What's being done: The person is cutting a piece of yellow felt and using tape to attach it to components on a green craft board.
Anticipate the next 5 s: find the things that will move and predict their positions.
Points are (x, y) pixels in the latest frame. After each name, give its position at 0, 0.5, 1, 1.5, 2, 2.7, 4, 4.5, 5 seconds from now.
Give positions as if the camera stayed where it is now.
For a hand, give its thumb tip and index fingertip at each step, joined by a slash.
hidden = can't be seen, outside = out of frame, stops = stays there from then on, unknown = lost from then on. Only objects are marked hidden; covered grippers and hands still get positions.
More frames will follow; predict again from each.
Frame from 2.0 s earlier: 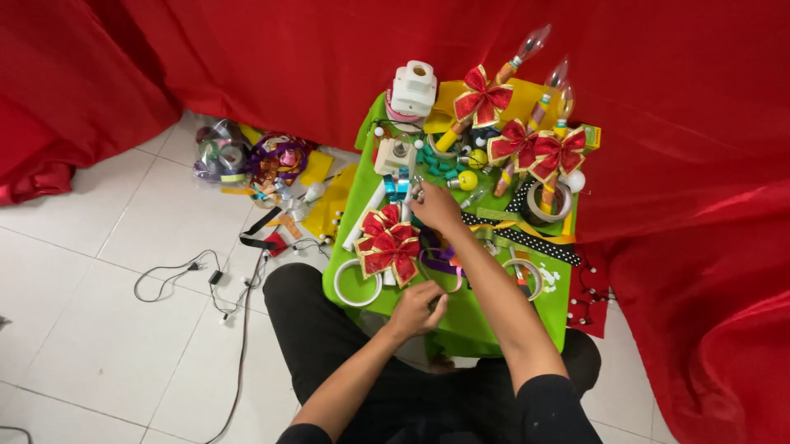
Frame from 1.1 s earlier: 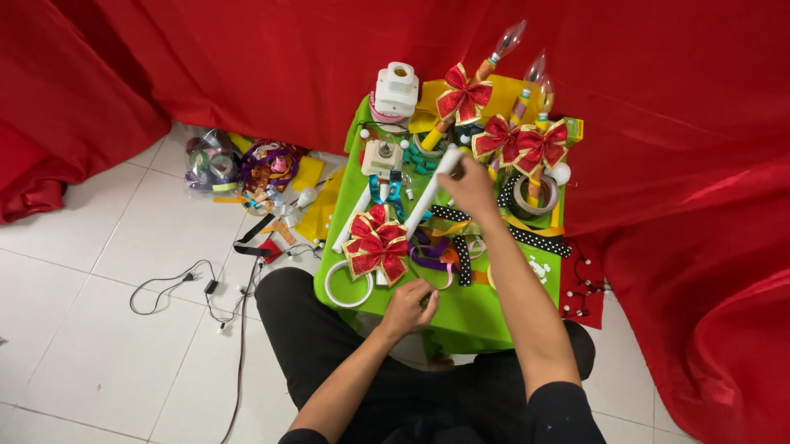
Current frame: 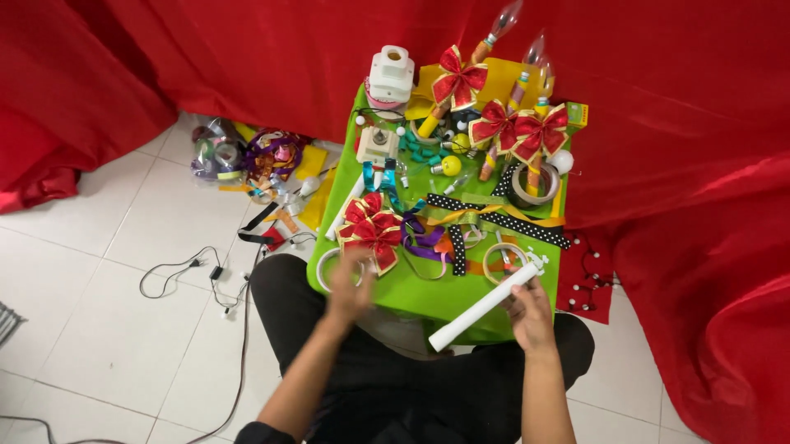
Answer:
white plastic tube: (484, 306) (475, 312) (455, 296) (409, 274) (411, 290) (454, 292) (449, 266) stops
yellow felt strip: (501, 79) (501, 79) (501, 79) (501, 79) (501, 79) (501, 79) (501, 79) (512, 73) (580, 53)
left hand: (369, 265)/(373, 251) (352, 250)/(352, 243) (446, 319)/(453, 304) (403, 286)/(421, 292) (385, 271)/(401, 263) (432, 303)/(434, 296) stops
right hand: (515, 287)/(515, 269) (500, 290)/(504, 270) (468, 292)/(470, 274) (414, 340)/(420, 306) (428, 343)/(429, 311) (467, 309)/(464, 288) (582, 34)/(548, 74) (600, 34)/(570, 53) (660, 26)/(660, 18)

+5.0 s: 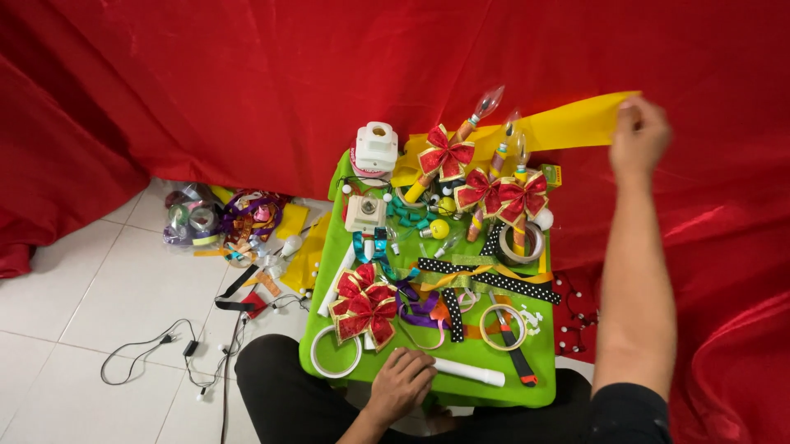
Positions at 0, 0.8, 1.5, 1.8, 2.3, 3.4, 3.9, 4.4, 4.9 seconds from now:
white plastic tube: (451, 368) outside outside outside hidden (469, 400) (503, 437) (458, 409) (460, 420)
yellow felt strip: (555, 127) (520, 304) (507, 389) (504, 398) (440, 357) (408, 338) (405, 346) (391, 352) (463, 357)
left hand: (430, 375)/(431, 369) (460, 394)/(436, 337) (472, 402)/(454, 340) (455, 382)/(471, 358) (379, 357)/(376, 342) (356, 347)/(351, 329) (345, 355)/(352, 342) (371, 377)/(357, 372) (412, 383)/(402, 366)
right hand: (627, 107)/(626, 100) (572, 386)/(583, 389) (546, 378)/(558, 378) (558, 392)/(572, 394) (516, 361)/(518, 356) (494, 398)/(495, 389) (531, 432)/(521, 410) (486, 406)/(478, 378) (506, 371)/(496, 351)

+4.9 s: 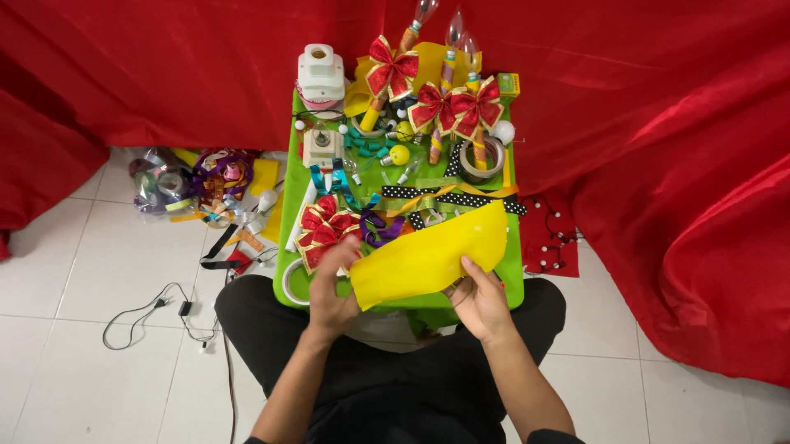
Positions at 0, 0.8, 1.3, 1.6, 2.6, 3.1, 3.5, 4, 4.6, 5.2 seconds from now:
yellow felt strip: (430, 257) (436, 268) (455, 268) (448, 279) (406, 272) (404, 274) (410, 282) (424, 288) (371, 285) (367, 286)
left hand: (372, 273)/(359, 257) (397, 290)/(403, 289) (393, 390)/(413, 371) (408, 300)/(403, 259) (413, 298)/(410, 284) (417, 305)/(416, 294) (418, 307)/(416, 294) (412, 303)/(409, 289) (354, 294)/(347, 279) (351, 292)/(342, 278)
right hand: (471, 262)/(460, 246) (444, 298)/(445, 292) (478, 270)/(473, 249) (457, 279)/(450, 262) (427, 289)/(427, 281) (435, 288)/(430, 284) (433, 298)/(436, 290) (461, 283)/(464, 276) (519, 238)/(532, 244) (508, 238)/(511, 234)

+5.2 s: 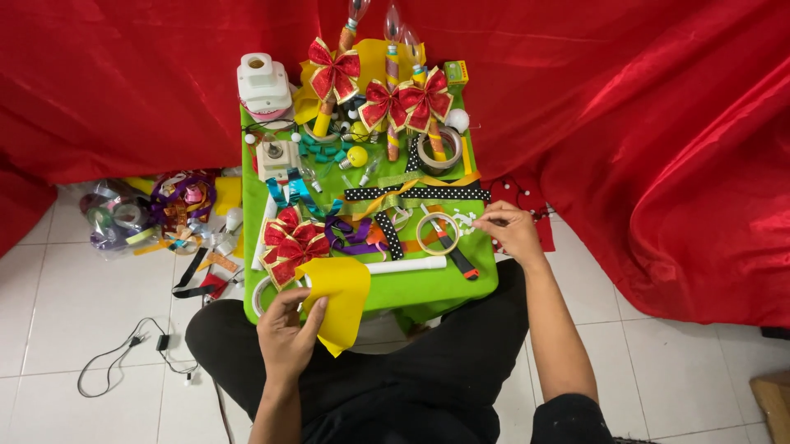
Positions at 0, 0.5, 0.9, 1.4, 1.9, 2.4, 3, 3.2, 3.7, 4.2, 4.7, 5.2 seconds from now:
yellow felt strip: (339, 296) (337, 298) (336, 299) (335, 301) (334, 303) (337, 304) (340, 304) (340, 304) (342, 304) (341, 304) (341, 305) (382, 286)
left hand: (324, 305)/(313, 292) (322, 306)/(313, 293) (321, 307)/(312, 294) (321, 309)/(311, 296) (320, 312)/(310, 299) (322, 312)/(313, 299) (324, 313)/(315, 299) (324, 313)/(315, 299) (326, 312)/(317, 299) (326, 312)/(317, 299) (326, 312)/(316, 300) (367, 282)/(356, 269)
right hand: (476, 226)/(478, 222) (486, 216)/(479, 218) (485, 219)/(478, 215) (493, 210)/(488, 215) (489, 211)/(488, 226) (475, 227)/(472, 223) (481, 226)/(492, 229) (478, 231)/(480, 228) (479, 223)/(475, 223) (483, 220)/(477, 218) (485, 222)/(477, 214) (414, 286)/(394, 281)

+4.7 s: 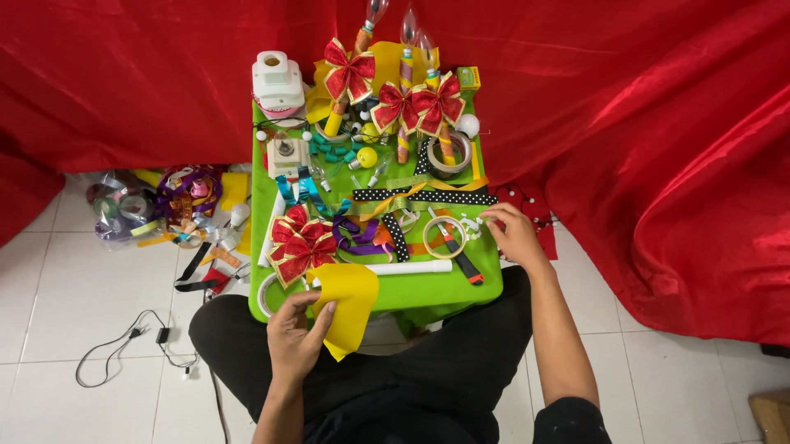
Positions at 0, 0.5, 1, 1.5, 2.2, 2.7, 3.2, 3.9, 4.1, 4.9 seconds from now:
yellow felt strip: (348, 301) (389, 285) (384, 273) (379, 289) (365, 283) (370, 280) (372, 286) (372, 286) (375, 297) (391, 305)
left hand: (334, 307)/(324, 296) (375, 280)/(365, 266) (381, 293)/(365, 261) (386, 297)/(373, 277) (385, 301)/(377, 292) (390, 302)/(379, 295) (382, 303)/(373, 289) (387, 309)/(380, 299) (392, 319)/(385, 302) (404, 322)/(395, 300)
right hand: (492, 226)/(484, 218) (421, 286)/(401, 280) (412, 275)/(400, 272) (416, 275)/(417, 260) (406, 286)/(398, 280) (410, 288)/(401, 282) (410, 284)/(410, 287) (414, 294)/(402, 286) (404, 294)/(407, 299) (425, 307)/(426, 310)

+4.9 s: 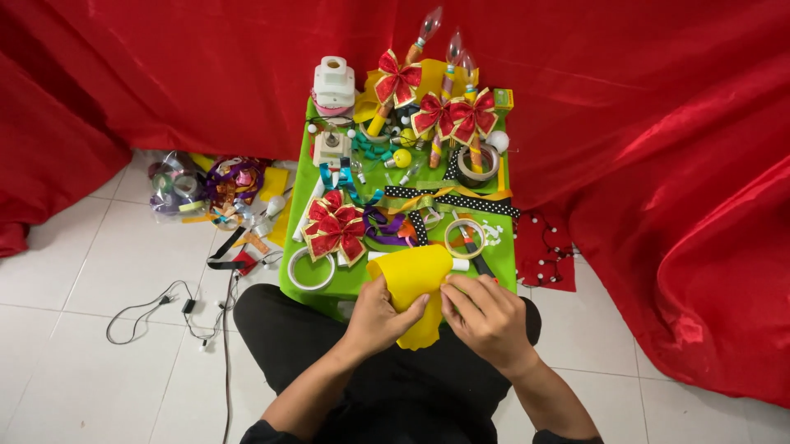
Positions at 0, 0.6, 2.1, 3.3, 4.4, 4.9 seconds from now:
yellow felt strip: (415, 281) (418, 282) (389, 258) (393, 264) (405, 266) (418, 270)
left hand: (423, 301)/(418, 280) (429, 301)/(426, 280) (411, 275)/(401, 264) (412, 278)/(404, 266) (417, 272)/(408, 256) (405, 275)/(390, 269)
right hand: (446, 284)/(448, 288) (450, 278)/(448, 284) (418, 264)/(415, 263) (425, 266)/(422, 274) (433, 272)/(432, 257) (445, 273)/(437, 271)

